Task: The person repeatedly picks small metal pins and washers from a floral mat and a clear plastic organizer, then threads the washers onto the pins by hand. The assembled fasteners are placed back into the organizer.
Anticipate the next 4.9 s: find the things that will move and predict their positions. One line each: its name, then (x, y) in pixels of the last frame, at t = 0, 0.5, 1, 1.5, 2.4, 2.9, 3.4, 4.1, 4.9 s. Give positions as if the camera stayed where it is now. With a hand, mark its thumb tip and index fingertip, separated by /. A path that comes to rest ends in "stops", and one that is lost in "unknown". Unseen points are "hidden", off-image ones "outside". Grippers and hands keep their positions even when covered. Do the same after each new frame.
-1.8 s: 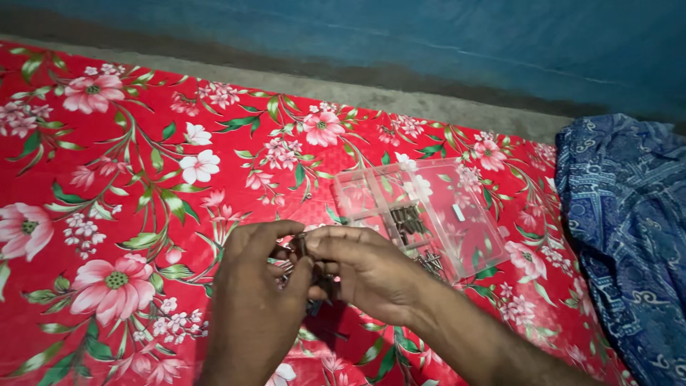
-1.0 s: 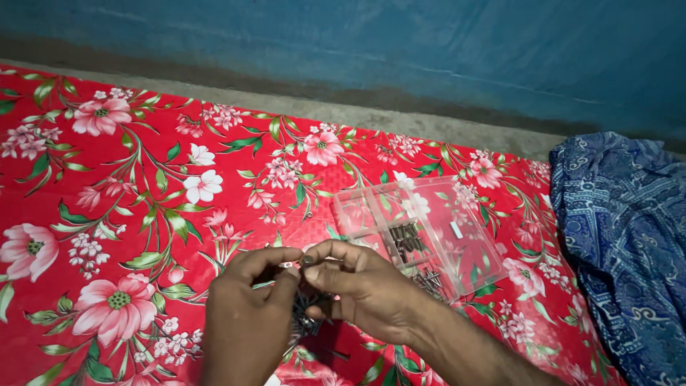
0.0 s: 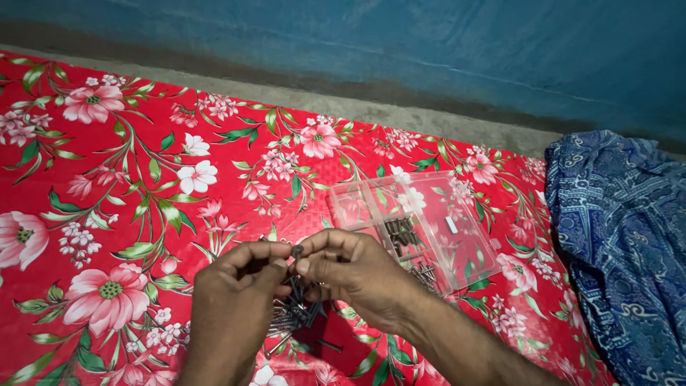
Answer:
left hand: (283, 259)/(287, 250) (288, 261)/(290, 254) (299, 262)/(301, 254) (297, 262)/(295, 252) (292, 267)/(289, 248) (289, 259)/(284, 239) (298, 264)/(297, 239) (300, 261)/(293, 246) (288, 269)/(289, 248)
right hand: (303, 264)/(301, 256) (304, 268)/(304, 259) (307, 270)/(306, 258) (308, 267)/(307, 255) (302, 271)/(299, 253) (307, 258)/(304, 249) (306, 267)/(299, 253) (301, 271)/(312, 265) (306, 266)/(308, 250)

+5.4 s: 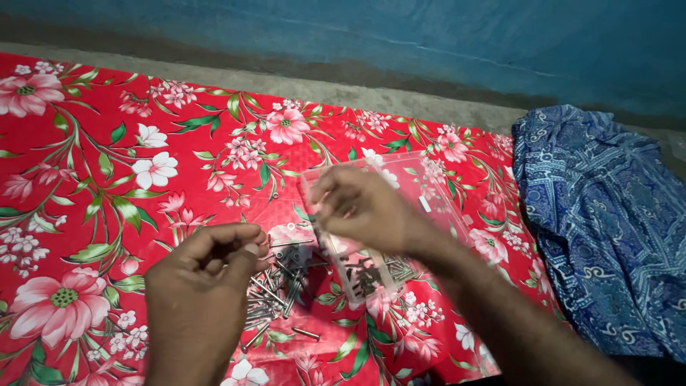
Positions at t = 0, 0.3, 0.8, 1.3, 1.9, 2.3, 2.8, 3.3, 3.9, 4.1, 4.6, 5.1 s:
left hand: (253, 249)/(255, 234) (249, 246)/(252, 234) (244, 245)/(247, 233) (237, 242)/(240, 228) (193, 281)/(191, 244) (230, 288)/(225, 238) (262, 316)/(273, 260) (239, 293)/(242, 279) (262, 291)/(266, 276) (261, 285)/(262, 275) (258, 276)/(264, 268) (261, 270)/(261, 261)
right hand: (325, 223)/(316, 204) (395, 208)/(396, 202) (383, 233)/(386, 223) (382, 231)/(382, 227) (331, 244)/(294, 210) (310, 270)/(280, 263) (315, 255)/(289, 245) (302, 281)/(265, 254) (305, 280)/(285, 256) (305, 279)/(283, 251) (304, 280)/(289, 260) (297, 265)/(290, 256)

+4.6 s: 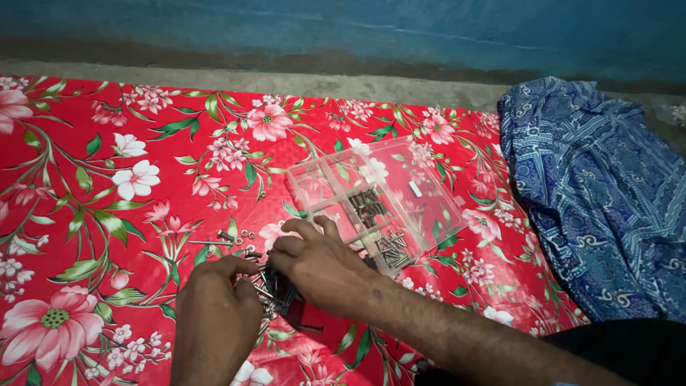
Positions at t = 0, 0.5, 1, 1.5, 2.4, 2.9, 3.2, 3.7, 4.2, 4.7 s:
short dark bolt: hidden hidden (268, 229) (268, 242) (262, 234) (265, 231) (269, 229) (266, 224) stops
left hand: (244, 278)/(251, 269) (247, 272)/(247, 263) (230, 238)/(226, 223) (270, 258)/(262, 225) (257, 253)/(251, 215) (247, 236)/(245, 217) (259, 244)/(249, 217) (255, 235)/(248, 212) (261, 233)/(249, 211) (252, 231)/(244, 205)
right hand: (292, 277)/(276, 259) (283, 264)/(275, 255) (277, 215)/(262, 219) (270, 225)/(268, 209) (268, 243)/(266, 235) (266, 239)/(263, 225) (272, 238)/(268, 225) (265, 239)/(266, 224) (266, 234)/(269, 218) (269, 236)/(259, 214)

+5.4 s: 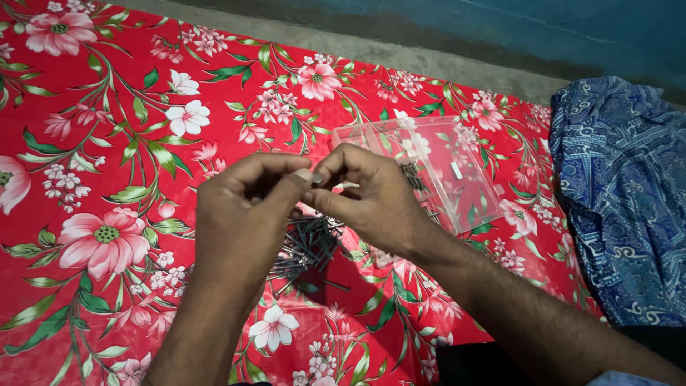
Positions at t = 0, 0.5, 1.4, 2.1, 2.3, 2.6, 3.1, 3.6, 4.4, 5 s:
short dark bolt: (315, 180) (306, 183) (303, 182) (327, 175) (316, 177) (314, 182) (313, 183) (388, 158) hidden hidden
left hand: (303, 176)/(307, 167) (297, 176)/(299, 173) (293, 187)/(297, 164) (318, 199)/(322, 158) (320, 195)/(317, 155) (316, 195)/(321, 157) (300, 195)/(307, 152) (283, 190)/(290, 167) (327, 222)/(334, 183) (325, 220)/(330, 182)
right hand: (309, 196)/(318, 185) (314, 191)/(319, 179) (315, 189)/(314, 174) (321, 177)/(320, 183) (333, 164)/(315, 174) (327, 179)/(318, 178) (331, 176)/(322, 177) (396, 154)/(390, 149) (429, 185)/(425, 186) (426, 182)/(421, 184)

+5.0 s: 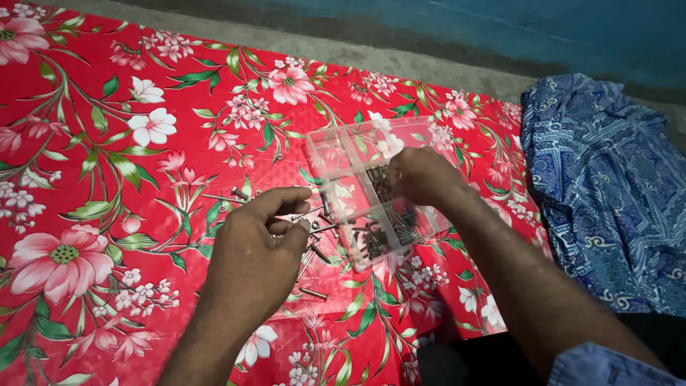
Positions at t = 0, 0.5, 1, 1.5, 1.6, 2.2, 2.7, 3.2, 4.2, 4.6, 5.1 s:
thin silver pin: hidden (305, 214) (312, 212) (262, 206) (252, 204) (190, 196) (195, 193) (208, 182) hidden hidden hidden
left hand: (300, 229)/(304, 190) (298, 227)/(301, 196) (291, 224)/(299, 193) (214, 179)/(219, 175) (208, 176)/(209, 178) (209, 199)/(208, 184) (201, 201)/(205, 186) (207, 197)/(210, 183) (230, 194)/(235, 187) stops
right hand: (402, 185)/(398, 186) (404, 183)/(396, 188) (410, 167)/(404, 166) (321, 191)/(327, 195) (322, 207)/(317, 207) (318, 236)/(291, 222) (316, 240)/(281, 224) (299, 249)/(278, 228) (304, 257)/(254, 230) (302, 249)/(281, 233) (298, 245)/(282, 232)

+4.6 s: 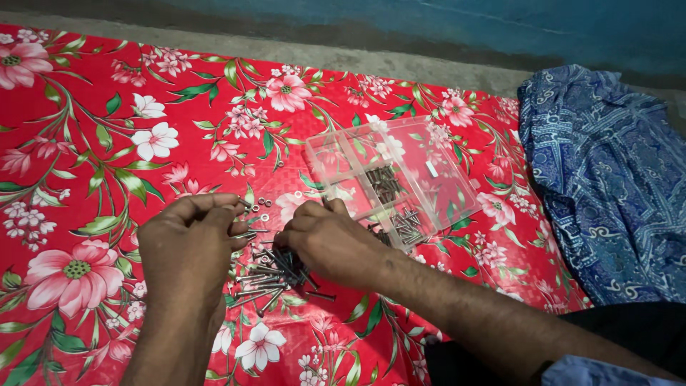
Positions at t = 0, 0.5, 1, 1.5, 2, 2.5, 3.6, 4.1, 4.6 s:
short dark bolt: hidden hidden hidden (279, 191) (283, 195) (276, 199) (277, 206) (280, 203) (288, 206)
left hand: (227, 208)/(232, 201) (228, 210)/(233, 202) (242, 212)/(242, 201) (267, 206)/(268, 192) (266, 197)/(269, 197) (265, 201)/(261, 185) (269, 202)/(271, 192) (253, 214)/(264, 189) (286, 231)/(280, 196)
right hand: (302, 257)/(281, 242) (298, 252)/(282, 241) (279, 242)/(279, 236) (289, 199)/(275, 175) (287, 207)/(281, 189) (285, 206)/(276, 193) (284, 210)/(283, 199) (283, 215)/(281, 210) (282, 217)/(293, 217)

